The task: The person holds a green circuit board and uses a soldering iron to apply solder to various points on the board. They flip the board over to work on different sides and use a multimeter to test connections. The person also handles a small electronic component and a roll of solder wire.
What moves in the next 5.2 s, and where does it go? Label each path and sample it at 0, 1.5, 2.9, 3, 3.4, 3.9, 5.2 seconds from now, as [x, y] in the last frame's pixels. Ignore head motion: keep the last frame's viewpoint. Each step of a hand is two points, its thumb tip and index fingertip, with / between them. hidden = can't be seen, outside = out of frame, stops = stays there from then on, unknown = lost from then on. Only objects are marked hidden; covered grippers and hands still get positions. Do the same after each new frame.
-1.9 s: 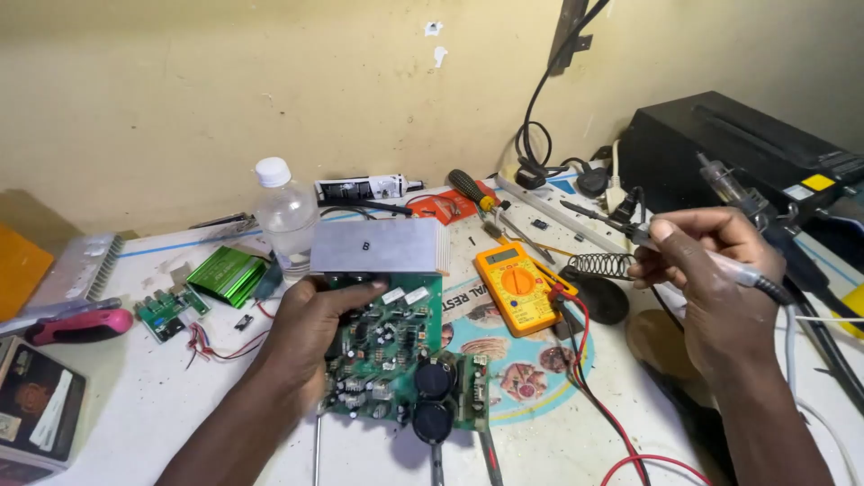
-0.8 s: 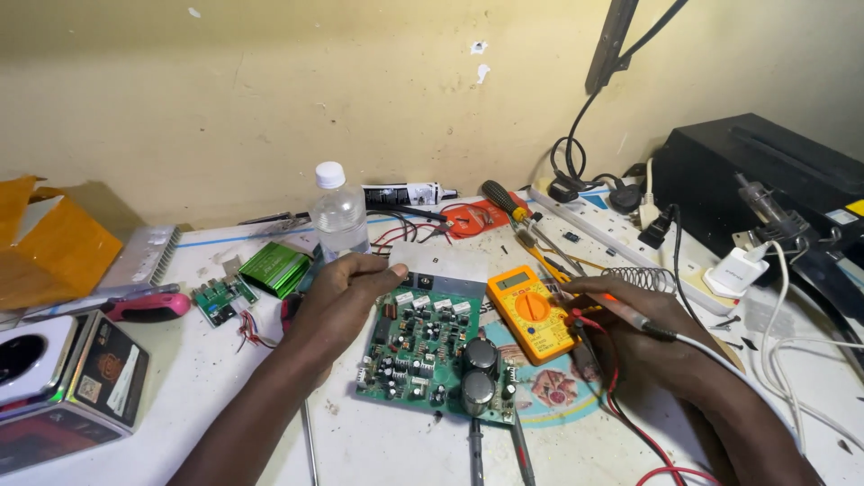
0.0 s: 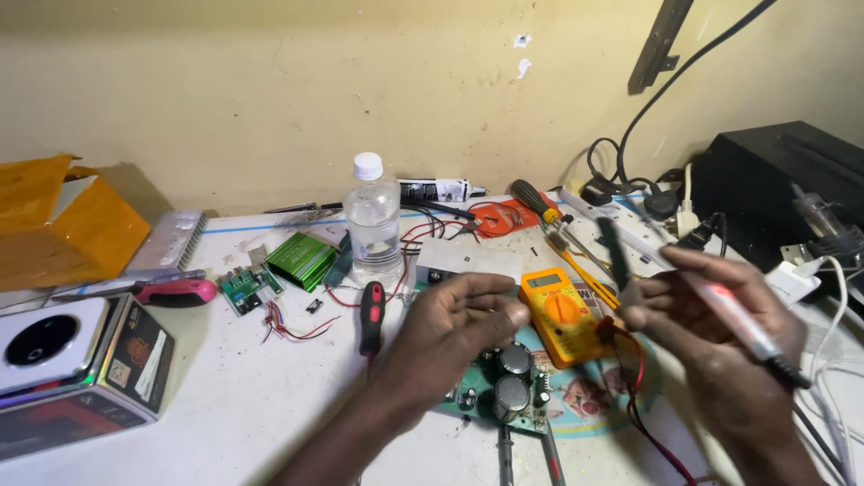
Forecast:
green circuit board with heatsink: [475, 351] [475, 351] [475, 351] [475, 351] [475, 351] [475, 351] [478, 332]
soldering iron: [702, 290] [690, 335] [722, 309] [710, 303] [677, 305] [667, 333] [697, 308]
sandpaper strip: [614, 257] [534, 333] [518, 328] [513, 327] [515, 321] [516, 334] [355, 391]
left hand: [523, 314]/[520, 289] [550, 343]/[558, 303] [533, 341]/[534, 302] [528, 330]/[531, 303] [528, 324]/[543, 311] [536, 329]/[558, 308] [548, 428]/[548, 329]
right hand: [627, 325]/[668, 254] [659, 339]/[684, 330] [689, 301]/[706, 299] [710, 294]/[718, 301] [692, 289]/[686, 295] [656, 343]/[661, 330] [679, 287]/[686, 298]

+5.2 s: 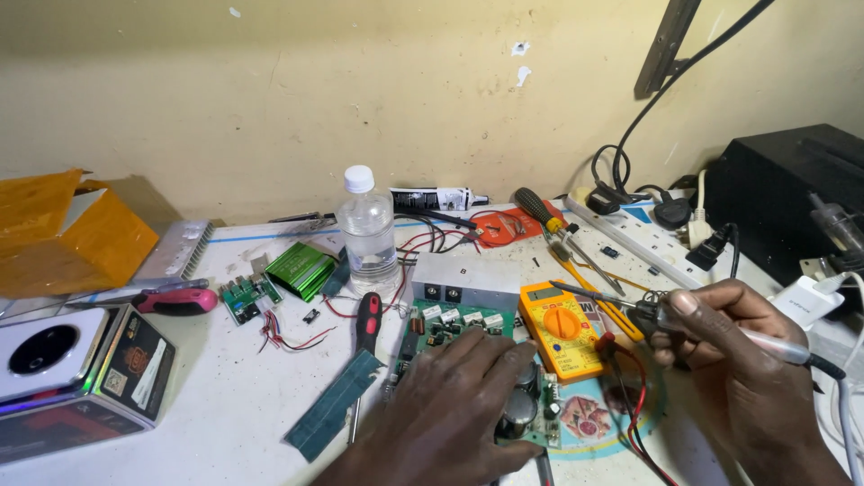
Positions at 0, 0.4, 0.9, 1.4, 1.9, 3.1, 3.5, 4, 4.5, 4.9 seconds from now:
green circuit board with heatsink: [466, 344] [457, 305] [441, 310] [443, 313] stops
soldering iron: [695, 324] [705, 311] [632, 346] [579, 371] [579, 379] [595, 364] stops
left hand: [534, 448]/[535, 343] [463, 302]/[444, 235] [346, 264]/[346, 236] [349, 259]/[367, 237] [361, 254]/[412, 241] [364, 251]/[417, 235] [365, 252]/[418, 238] stops
right hand: [676, 301]/[684, 313] [704, 290]/[693, 295] [620, 344]/[618, 320] [562, 378]/[564, 354] [569, 373]/[574, 363] [583, 341]/[592, 354] [583, 341]/[593, 355] stops

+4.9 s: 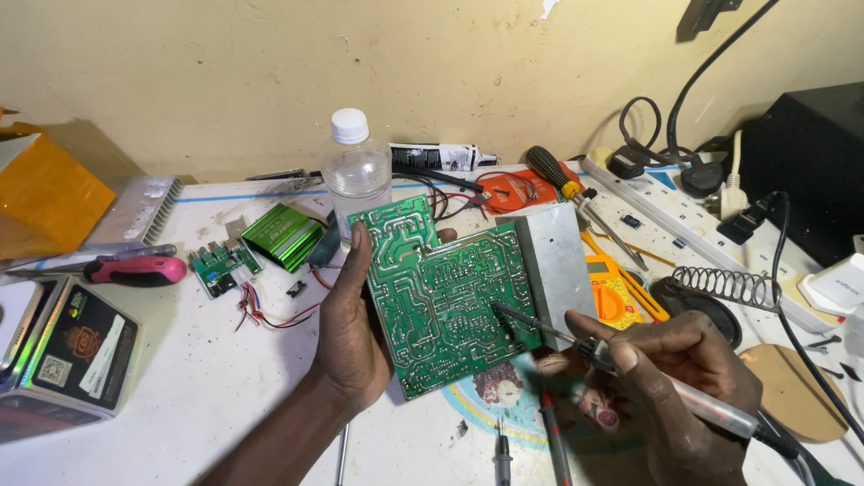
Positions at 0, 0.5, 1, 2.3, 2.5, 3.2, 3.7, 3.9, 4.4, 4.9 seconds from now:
soldering iron: [630, 366] [634, 371] [622, 386] [628, 378] [629, 378] [628, 379] [632, 360] [608, 381] [594, 395] [706, 338]
right hand: [619, 344]/[636, 358] [632, 357]/[640, 353] [606, 376]/[619, 369] [616, 368]/[628, 369] [616, 368]/[626, 366] [615, 363]/[630, 371] [603, 359]/[631, 348] [576, 390]/[602, 363] [569, 399]/[589, 375] [764, 328]/[745, 326]

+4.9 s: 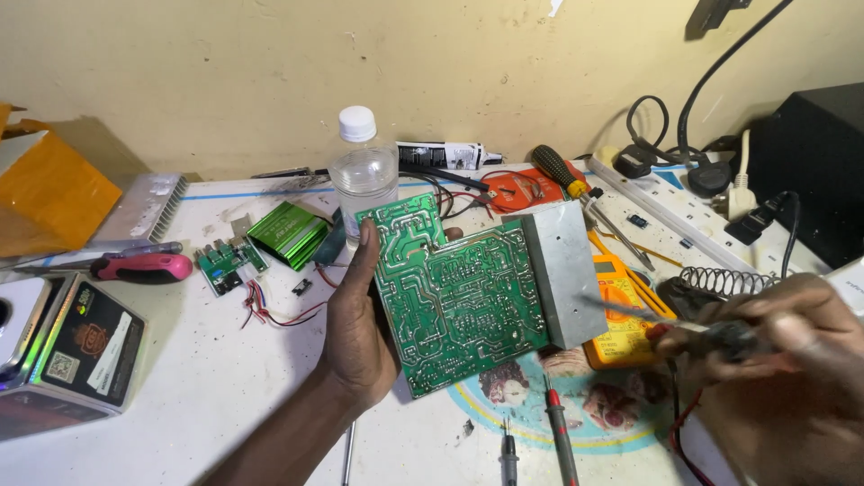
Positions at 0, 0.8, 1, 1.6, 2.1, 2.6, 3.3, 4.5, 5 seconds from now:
soldering iron: [715, 337] [631, 384] [620, 391] [614, 397] [613, 399] [655, 368] [637, 383] [610, 390] [611, 380]
left hand: [368, 224]/[431, 204] [371, 232]/[428, 210] [371, 231]/[435, 210] [369, 230]/[436, 212] [371, 229]/[437, 213] [372, 227]/[437, 210] [389, 236]/[424, 213] [405, 239]/[427, 211] [405, 240]/[432, 210]
right hand: [776, 328]/[756, 326] [607, 387]/[622, 371] [589, 402]/[607, 379] [581, 399]/[596, 379] [580, 409]/[591, 382] [624, 362]/[651, 351] [599, 390]/[626, 365] [583, 388]/[598, 371] [583, 382]/[598, 369]

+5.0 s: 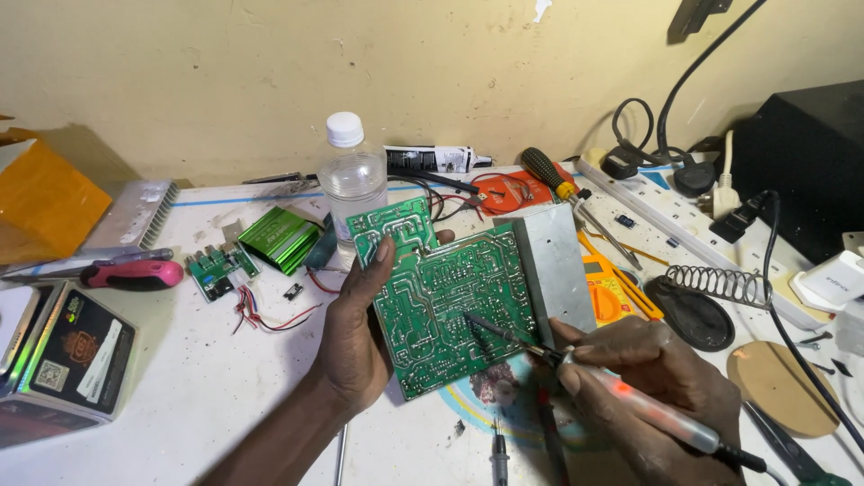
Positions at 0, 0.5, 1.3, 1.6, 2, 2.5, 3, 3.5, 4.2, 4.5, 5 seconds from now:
green circuit board with heatsink: [460, 297] [463, 300] [495, 296] [501, 311] [483, 322] [529, 356] [530, 310] [551, 319] [541, 311] stops
soldering iron: [594, 375] [625, 375] [806, 304] [829, 294] [720, 346] [678, 359] [706, 361] [719, 357] [706, 358] [707, 361] [699, 365]
left hand: [392, 243]/[419, 213] [396, 247]/[404, 222] [488, 332]/[422, 233] [506, 368]/[413, 230] [461, 391]/[448, 326] [504, 438]/[429, 385] [519, 411]/[526, 410] [535, 434]/[574, 388] [505, 417]/[520, 382] [535, 432]/[554, 424] [580, 432]/[562, 392]
right hand: [567, 379]/[581, 366] [602, 370]/[611, 361] [850, 252]/[810, 277] [839, 264]/[838, 279] [715, 317]/[675, 282] [629, 377]/[637, 302] [668, 343]/[637, 303] [679, 344]/[653, 306] [658, 359]/[643, 311] [638, 379]/[637, 326] [626, 427]/[635, 361]

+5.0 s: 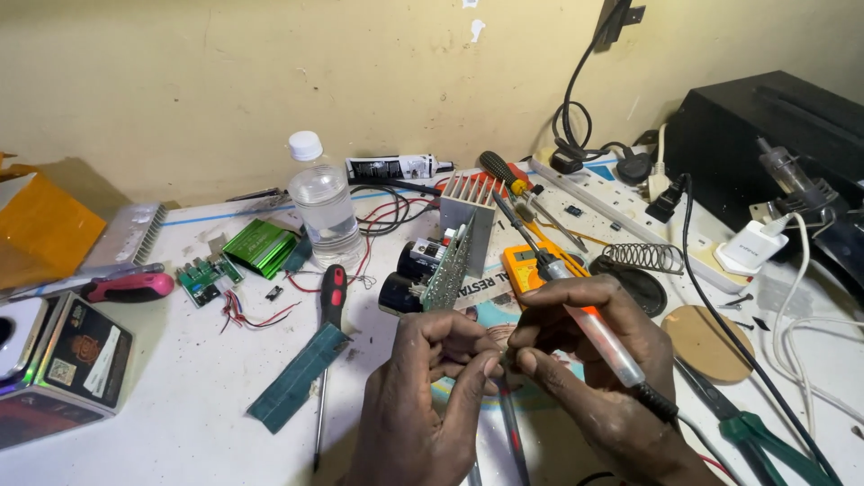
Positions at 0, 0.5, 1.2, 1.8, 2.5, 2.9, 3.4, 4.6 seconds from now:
soldering iron: [574, 300] [570, 318] [574, 317] [587, 310] [590, 310] [582, 303] [604, 301] [579, 317]
left hand: [489, 360]/[475, 332] [483, 364]/[475, 352] [498, 370]/[494, 342] [497, 363]/[482, 310] [503, 363]/[472, 293] [506, 364]/[507, 346] [494, 356]/[497, 347] [500, 369]/[492, 351]
right hand: [522, 352]/[531, 303] [519, 370]/[528, 321] [522, 366]/[534, 331] [519, 372]/[542, 315] [526, 362]/[550, 314] [530, 361]/[556, 309] [549, 354]/[566, 300] [525, 374]/[544, 326]

